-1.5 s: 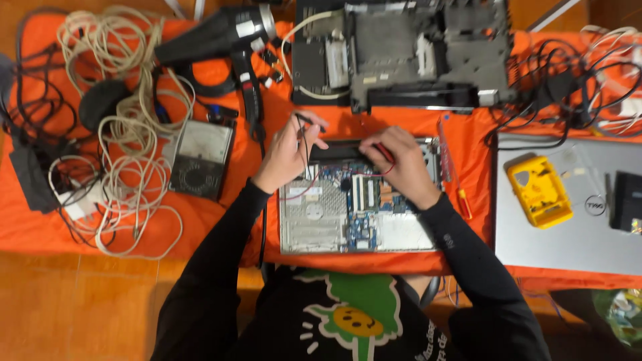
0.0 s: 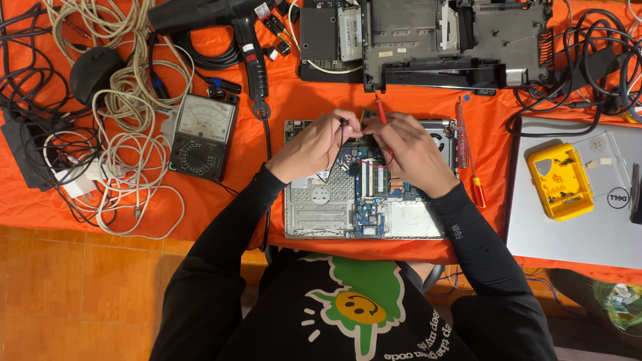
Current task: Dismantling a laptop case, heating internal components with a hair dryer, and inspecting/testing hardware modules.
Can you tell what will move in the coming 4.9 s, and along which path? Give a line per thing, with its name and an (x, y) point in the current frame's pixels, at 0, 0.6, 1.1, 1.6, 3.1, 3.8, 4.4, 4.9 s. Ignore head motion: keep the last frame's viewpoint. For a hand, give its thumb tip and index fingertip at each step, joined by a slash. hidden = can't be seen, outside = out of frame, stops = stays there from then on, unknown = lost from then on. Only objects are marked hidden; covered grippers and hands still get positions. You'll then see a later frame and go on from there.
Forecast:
black multimeter probe: (343, 123) (323, 107) (328, 110) stops
red multimeter probe: (381, 112) (402, 134) (379, 136) (404, 135) (393, 143) (396, 143) (402, 143) (403, 143)
green RAM module: (367, 119) (351, 138) stops
left hand: (348, 130)/(347, 129) (335, 116)/(335, 111) (336, 118)/(338, 116) (339, 119)/(333, 113) (340, 121)/(340, 116) stops
right hand: (377, 139)/(371, 127) (388, 128)/(381, 112) (368, 149)/(364, 137) (386, 129)/(376, 121) (377, 146)/(369, 136) (380, 145)/(375, 138) (388, 142)/(383, 137) (388, 140)/(387, 138)

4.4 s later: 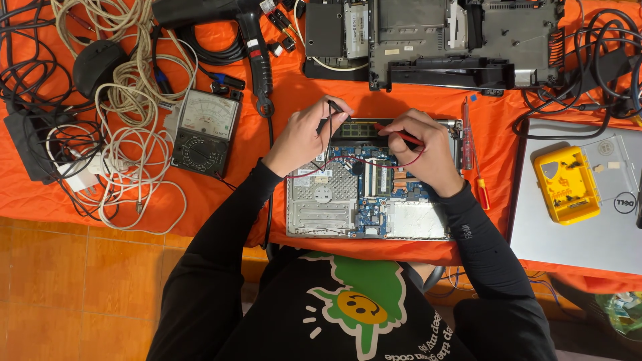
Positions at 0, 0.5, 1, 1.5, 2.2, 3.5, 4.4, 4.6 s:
right hand: (392, 137)/(387, 132) (391, 135)/(391, 133) (391, 135)/(390, 134) (389, 135)/(391, 133) (387, 135)/(391, 133) (389, 136)/(390, 134) (379, 144)/(376, 137) (377, 146)/(376, 137)

